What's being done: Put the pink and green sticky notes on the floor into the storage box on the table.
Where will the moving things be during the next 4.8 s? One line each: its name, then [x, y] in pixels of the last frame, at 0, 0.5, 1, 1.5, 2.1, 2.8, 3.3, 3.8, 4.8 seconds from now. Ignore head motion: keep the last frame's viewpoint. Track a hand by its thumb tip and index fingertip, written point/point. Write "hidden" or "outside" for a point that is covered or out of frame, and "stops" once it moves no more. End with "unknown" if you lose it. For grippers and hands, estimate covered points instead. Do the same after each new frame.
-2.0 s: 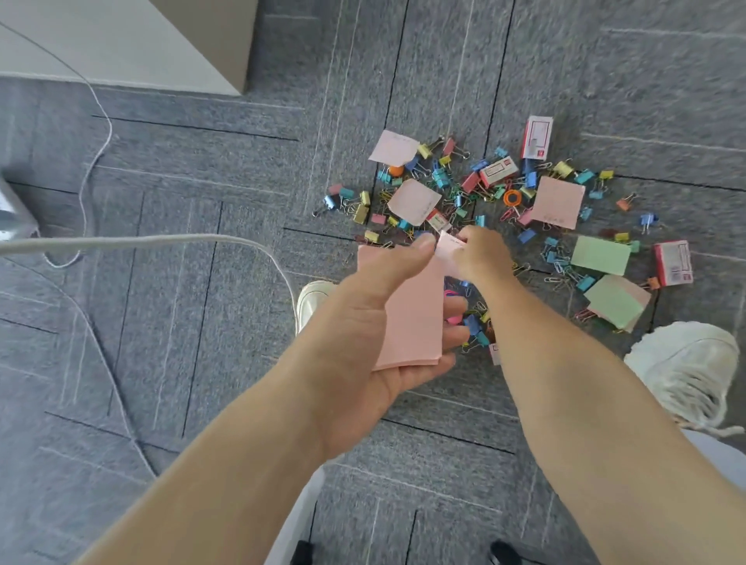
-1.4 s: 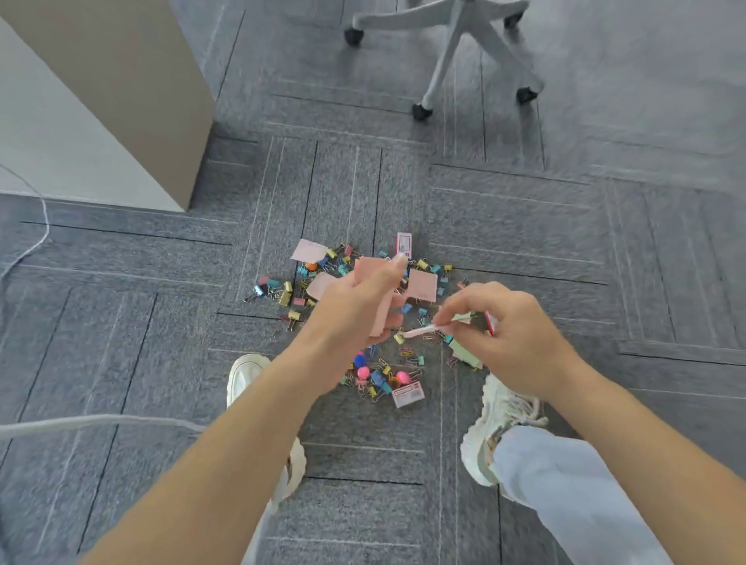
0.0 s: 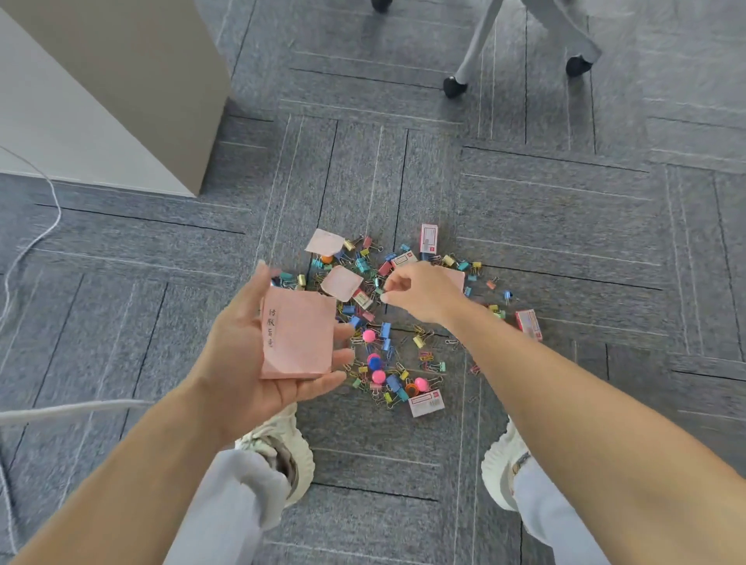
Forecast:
stack of pink sticky notes: [297, 335] [285, 353] [343, 322] [450, 379] [476, 371] [391, 299] [458, 362] [474, 354] [519, 373]
pink sticky note: [297, 332] [285, 351] [343, 319] hidden hidden hidden hidden hidden hidden
pink sticky note: [342, 283] [337, 289] [427, 197] [453, 336] [475, 362] [460, 295] [507, 379] [523, 368] [521, 372]
left hand: [275, 266]/[345, 313] [276, 304]/[322, 336] [310, 252]/[389, 297] [446, 277]/[522, 329] [467, 281]/[549, 343] [448, 303]/[438, 276] [455, 296]/[530, 343] [469, 291]/[535, 336] [529, 404]/[561, 369]
right hand: [383, 295]/[388, 294] [355, 290]/[361, 280] [459, 198]/[470, 196] [491, 304]/[496, 310] [490, 310]/[492, 320] [478, 337]/[495, 332] [521, 332]/[515, 336] [540, 308]/[533, 310] [504, 331]/[502, 314]

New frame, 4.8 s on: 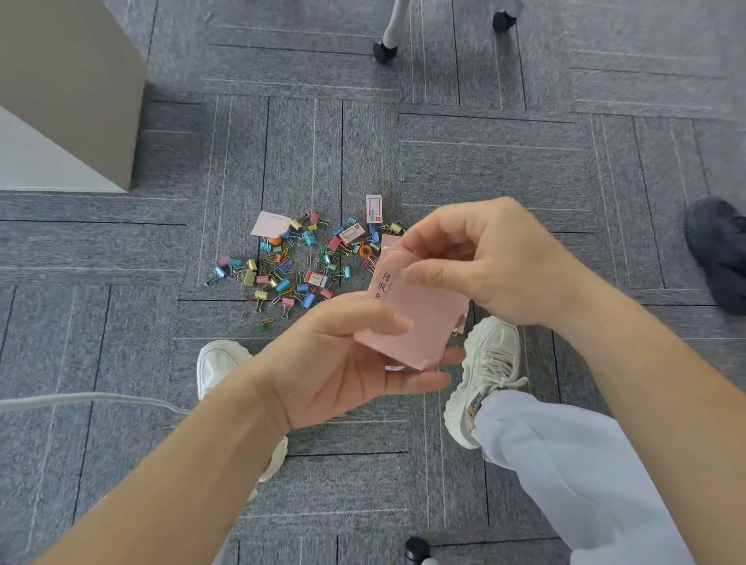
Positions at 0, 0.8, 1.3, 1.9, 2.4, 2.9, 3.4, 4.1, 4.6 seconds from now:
stack of pink sticky notes: [414, 309] [363, 278] [348, 272] [369, 257] [350, 248] [351, 240] [375, 231] [380, 234] [297, 229]
pink sticky note: [414, 306] [365, 278] [350, 272] [369, 257] [352, 248] hidden hidden hidden hidden
pink sticky note: [390, 242] [390, 242] [392, 244] [445, 203] [450, 196] [402, 230] [389, 221] [376, 240] [298, 232]
left hand: [416, 332]/[454, 301] [358, 285]/[359, 284] [344, 281]/[346, 280] [365, 264]/[362, 257] [346, 255]/[346, 250] [373, 260]/[374, 251] [380, 255]/[385, 238] [374, 252]/[375, 248] [297, 244]/[294, 243]
right hand: [405, 275]/[397, 259] [408, 242]/[409, 258] [385, 261]/[393, 258] [466, 223]/[475, 171] [470, 221]/[485, 172] [429, 225]/[431, 221] [433, 218]/[442, 236] [399, 260]/[417, 273] [374, 243]/[381, 226]

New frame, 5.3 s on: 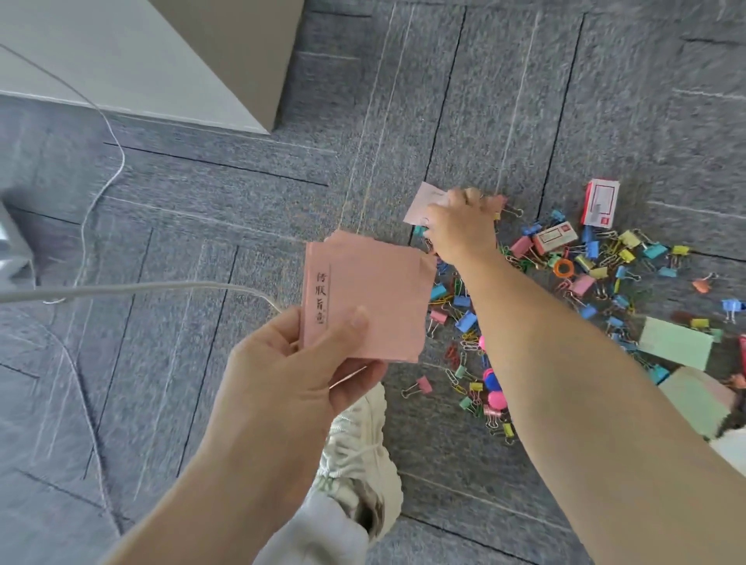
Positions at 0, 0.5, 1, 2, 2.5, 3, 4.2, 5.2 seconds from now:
stack of pink sticky notes: [367, 297] hidden hidden hidden hidden outside hidden hidden
pink sticky note: [427, 204] outside hidden hidden hidden outside hidden hidden
pink sticky note: outside outside outside outside outside [706, 398] hidden hidden
right hand: [437, 234]/[436, 219] outside unknown

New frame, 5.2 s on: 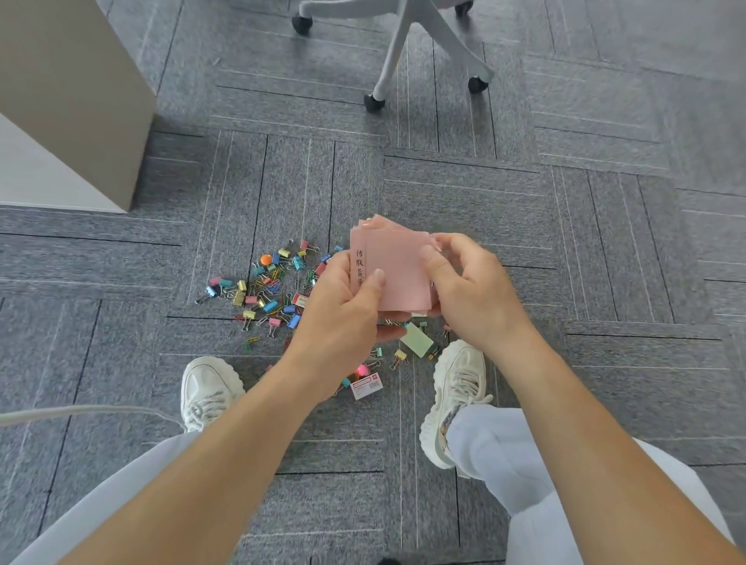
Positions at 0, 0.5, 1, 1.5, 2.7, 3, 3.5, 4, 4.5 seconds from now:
stack of pink sticky notes: [392, 267] [400, 287] [396, 287] [363, 290] [365, 273] [351, 264] [353, 273] [308, 277] [326, 287]
pink sticky note: [392, 269] [400, 287] [396, 287] [363, 291] [365, 274] hidden hidden hidden hidden
green sticky note: [416, 340] [416, 340] [416, 340] [416, 340] [447, 225] [391, 270] [386, 277] [340, 281] [355, 293]
left hand: [381, 268]/[391, 258] [394, 278]/[373, 241] [396, 272]/[374, 232] [370, 290]/[369, 267] [357, 278]/[360, 247] [365, 264]/[389, 247] [379, 282]/[369, 257] [331, 291]/[327, 264] [345, 302]/[342, 278]
right hand: [418, 245]/[414, 237] [430, 256]/[406, 246] [419, 256]/[415, 251] [409, 292]/[415, 304] [441, 272]/[439, 268] [407, 283]/[407, 268] [412, 272]/[417, 283] [404, 313]/[409, 308] [424, 313]/[420, 311]

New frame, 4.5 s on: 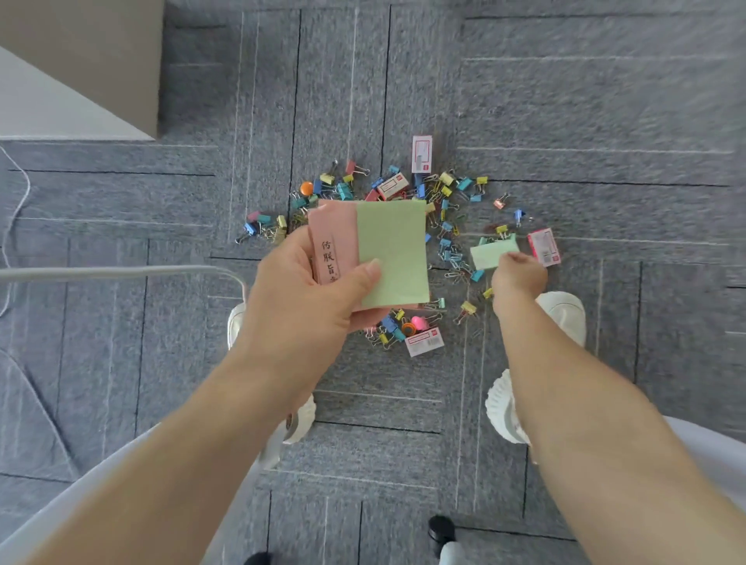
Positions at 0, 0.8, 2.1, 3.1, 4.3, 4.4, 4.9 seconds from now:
stack of pink sticky notes: [344, 247] [405, 237] hidden hidden hidden hidden hidden
left hand: [376, 270]/[370, 231] [470, 282]/[461, 207] unknown
right hand: [507, 257]/[501, 253] [493, 202]/[532, 190] unknown

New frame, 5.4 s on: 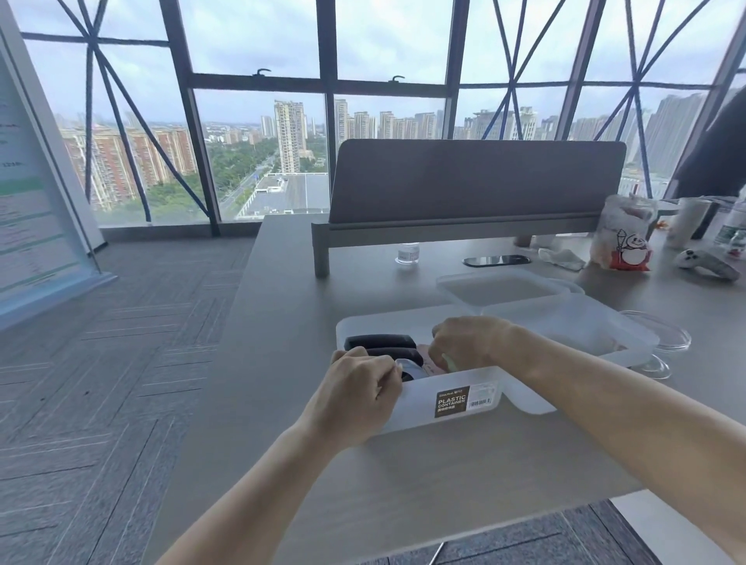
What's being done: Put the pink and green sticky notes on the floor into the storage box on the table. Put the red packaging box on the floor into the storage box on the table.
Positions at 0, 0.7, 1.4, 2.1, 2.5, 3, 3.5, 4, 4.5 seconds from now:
left hand: [393, 365]/[377, 395] [391, 365]/[392, 392] outside outside outside unknown
right hand: [452, 358]/[451, 368] [449, 349]/[445, 339] outside unknown

